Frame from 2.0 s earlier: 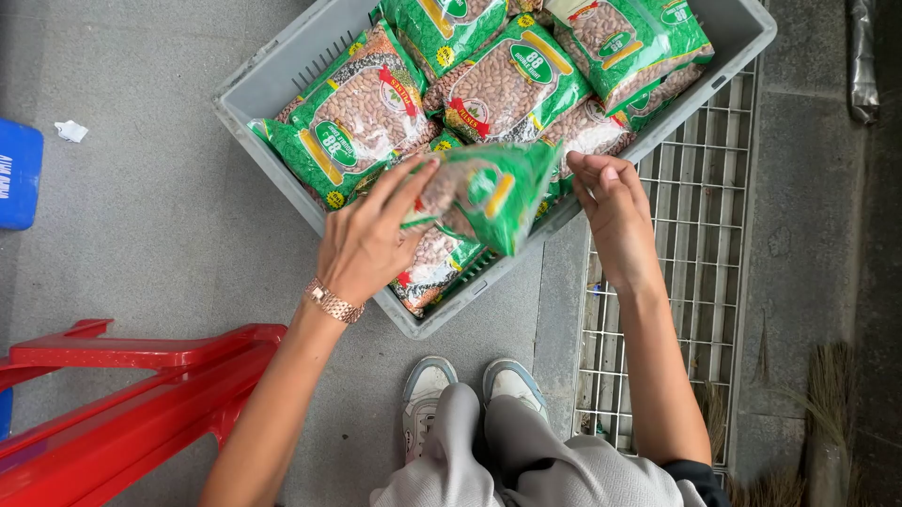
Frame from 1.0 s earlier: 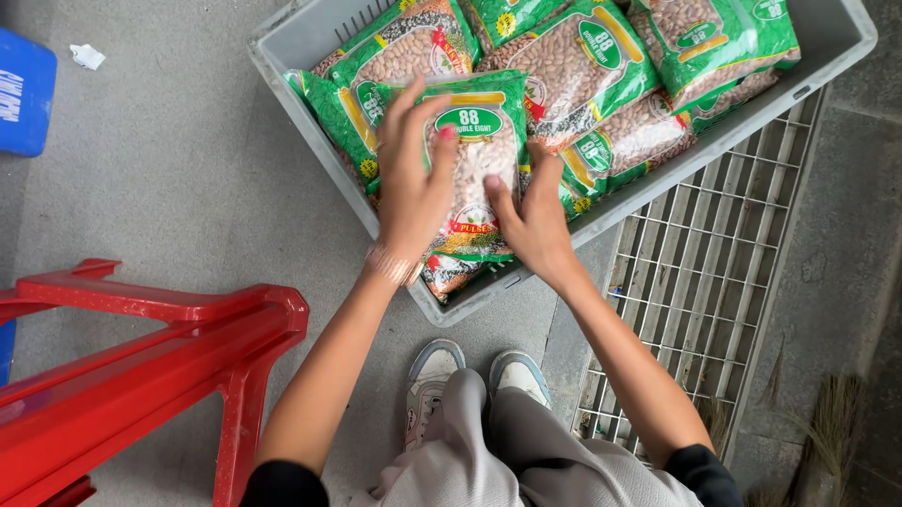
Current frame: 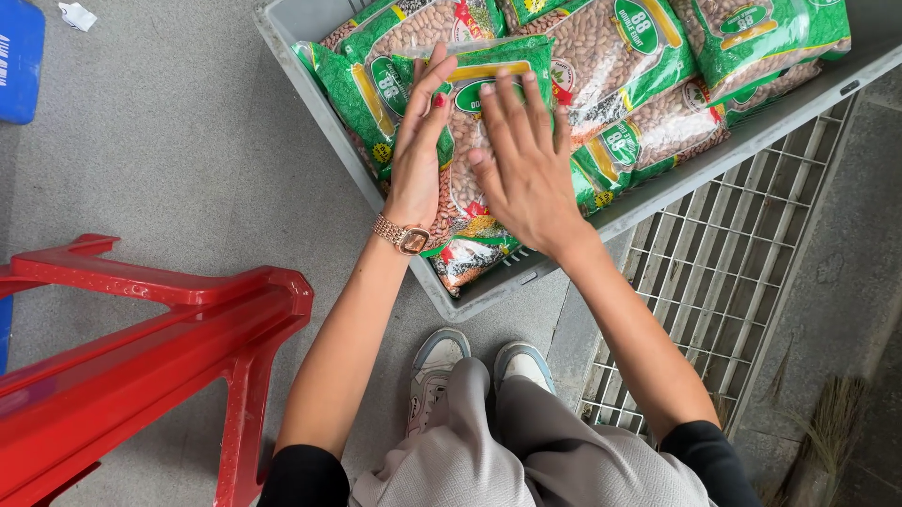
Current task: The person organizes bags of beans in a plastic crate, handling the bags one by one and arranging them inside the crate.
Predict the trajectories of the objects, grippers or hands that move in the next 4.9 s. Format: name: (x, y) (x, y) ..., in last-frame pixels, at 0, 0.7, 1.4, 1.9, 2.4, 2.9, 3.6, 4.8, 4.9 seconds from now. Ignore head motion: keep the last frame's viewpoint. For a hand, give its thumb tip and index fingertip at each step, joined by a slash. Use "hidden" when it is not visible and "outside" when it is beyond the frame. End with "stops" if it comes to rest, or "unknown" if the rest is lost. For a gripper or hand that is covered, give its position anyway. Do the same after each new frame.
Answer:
green bag of beans: (482, 141) (486, 145) (502, 132) (530, 135) (561, 139) (590, 169) (735, 261) (620, 251) (618, 250)
left hand: (444, 104)/(456, 60) (466, 90)/(444, 84) (479, 108)/(462, 86) (441, 119)/(435, 81) (448, 169)/(457, 126) (540, 252)/(517, 176) (549, 251)/(547, 210) (536, 256)/(544, 215) (537, 254)/(543, 213)
right hand: (473, 152)/(489, 87) (547, 145)/(561, 117) (565, 149)/(573, 95) (570, 185)/(574, 124) (607, 211)/(598, 143) (640, 178)/(606, 147) (787, 267)/(743, 227) (650, 234)/(647, 238) (653, 235)/(660, 238)

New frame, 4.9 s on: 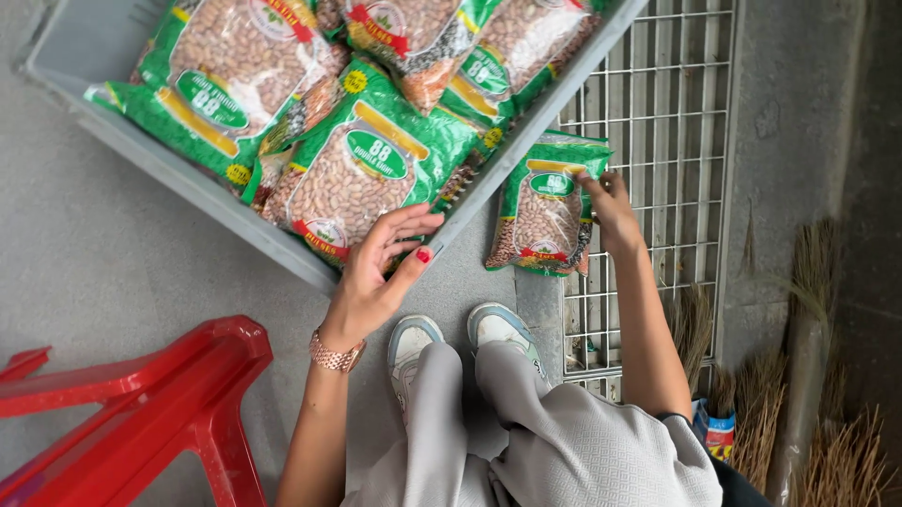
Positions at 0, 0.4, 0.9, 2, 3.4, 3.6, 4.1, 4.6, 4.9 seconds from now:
green bag of beans: (548, 204) (509, 247) stops
green bag of beans: (364, 172) (364, 172) (352, 185) (366, 188) (381, 140) (379, 144) (396, 131) (384, 115) (394, 80)
left hand: (428, 254)/(425, 206) (421, 270)/(418, 231) (417, 263)/(417, 233) (212, 115)/(221, 96) (209, 123)/(235, 90) (208, 120)/(235, 89) (210, 121)/(235, 88) (203, 123)/(227, 89) (227, 123)/(251, 87)
right hand: (584, 175)/(596, 174) (637, 133)/(645, 129) (340, 126)/(335, 101) (346, 129)/(349, 112) (315, 178)/(292, 101) (319, 150)/(297, 91) (434, 117)/(504, 120) (403, 105)/(422, 94) (423, 35)/(446, 44)

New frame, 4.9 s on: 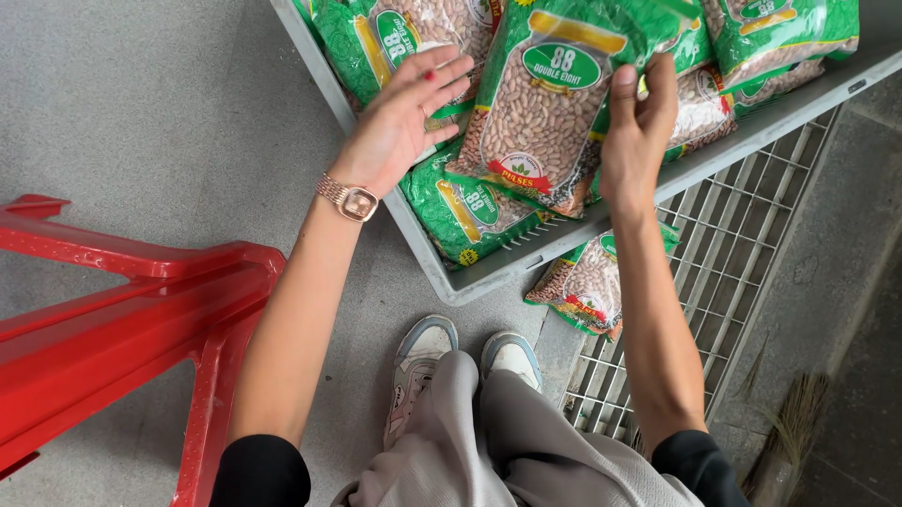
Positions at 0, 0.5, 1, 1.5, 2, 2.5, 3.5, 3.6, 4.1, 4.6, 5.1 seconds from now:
green bag of beans: (552, 92) (533, 105) (514, 102) (514, 97) (515, 130) (484, 80) (595, 89) (579, 88) (542, 143) (600, 163) (758, 247)
left hand: (430, 75)/(454, 50) (440, 79)/(463, 53) (476, 138)/(470, 54) (474, 135)/(465, 76) outside outside (442, 68)/(502, 65) (470, 82)/(518, 74) (471, 83)/(499, 80) (551, 122)/(540, 96) (505, 124)/(526, 122)
right hand: (623, 66)/(630, 81) (618, 71)/(619, 69) (622, 63)/(607, 39) (529, 161)/(536, 93) (542, 209)/(547, 123) (636, 135)/(549, 102) (719, 105)/(669, 77) (703, 113)/(656, 85) (778, 189)/(643, 144) (644, 183)/(648, 111) (800, 262)/(821, 225)

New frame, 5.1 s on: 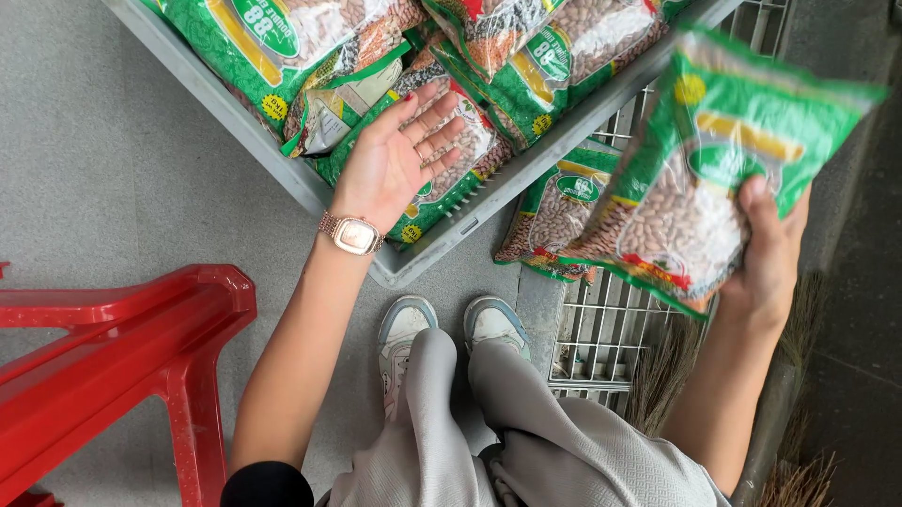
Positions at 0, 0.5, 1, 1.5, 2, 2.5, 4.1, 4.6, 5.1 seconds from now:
green bag of beans: (712, 176) (598, 228) (577, 227) (578, 219) (577, 218) (513, 241) stops
left hand: (410, 98)/(437, 90) (411, 108)/(424, 107) (413, 113)/(425, 110) (409, 115)/(420, 110) (409, 112)/(419, 110) (405, 114)/(417, 113) (380, 119)/(394, 113) (380, 120)/(394, 114) (375, 113)/(390, 108)
right hand: (752, 186)/(777, 139) (622, 219)/(641, 201) (557, 210)/(595, 179) (550, 191)/(575, 160) (549, 193)/(578, 157) (662, 137)/(659, 134) unknown

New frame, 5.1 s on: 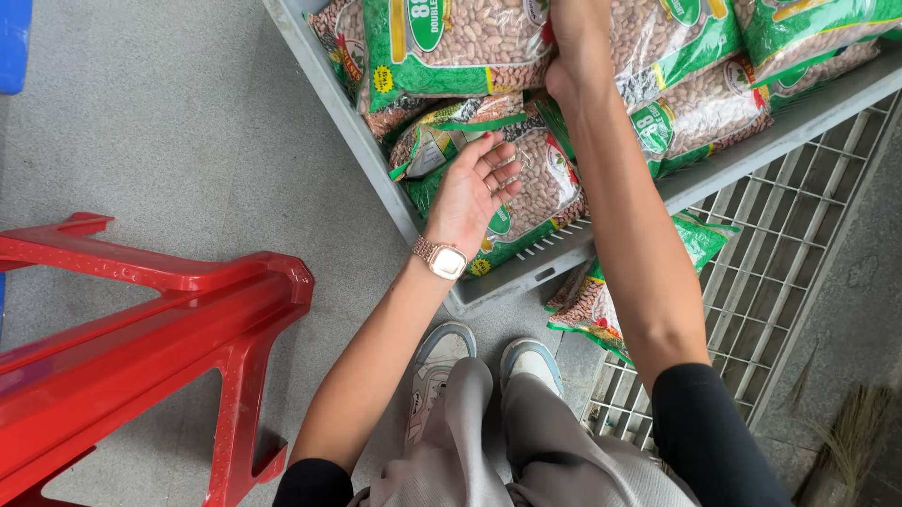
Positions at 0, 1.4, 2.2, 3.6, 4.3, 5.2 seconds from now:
green bag of beans: hidden (529, 107) (625, 167) (591, 188) (624, 188) (634, 176)
left hand: (486, 143)/(498, 140) (483, 123)/(508, 110) (552, 175)/(549, 136) (532, 146)/(543, 138) (571, 202)/(549, 139) (559, 274)/(546, 183)

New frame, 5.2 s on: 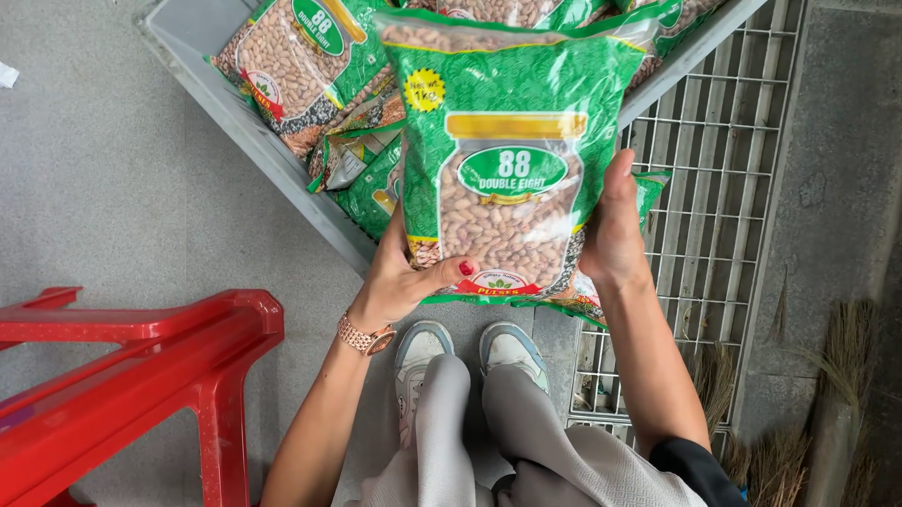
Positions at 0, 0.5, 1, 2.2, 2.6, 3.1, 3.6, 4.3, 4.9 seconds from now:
green bag of beans: (510, 162) (523, 171) (536, 188) (628, 269) (652, 274) (749, 345) (696, 259) (689, 254) (686, 251)
left hand: (470, 267)/(446, 183) (485, 260)/(471, 187) (497, 290)/(486, 214) (576, 294)/(579, 270) (602, 324)/(571, 235) (572, 313)/(569, 265) (559, 319)/(562, 289) (561, 323)/(567, 299) (563, 321)/(570, 299)
right hand: (630, 160)/(561, 126) (602, 159)/(557, 139) (613, 141)/(569, 115) (692, 218)/(653, 208) (635, 305)/(606, 294) (741, 311)/(701, 301) (750, 261)/(726, 266) (729, 235)/(730, 235) (651, 239)/(678, 214)

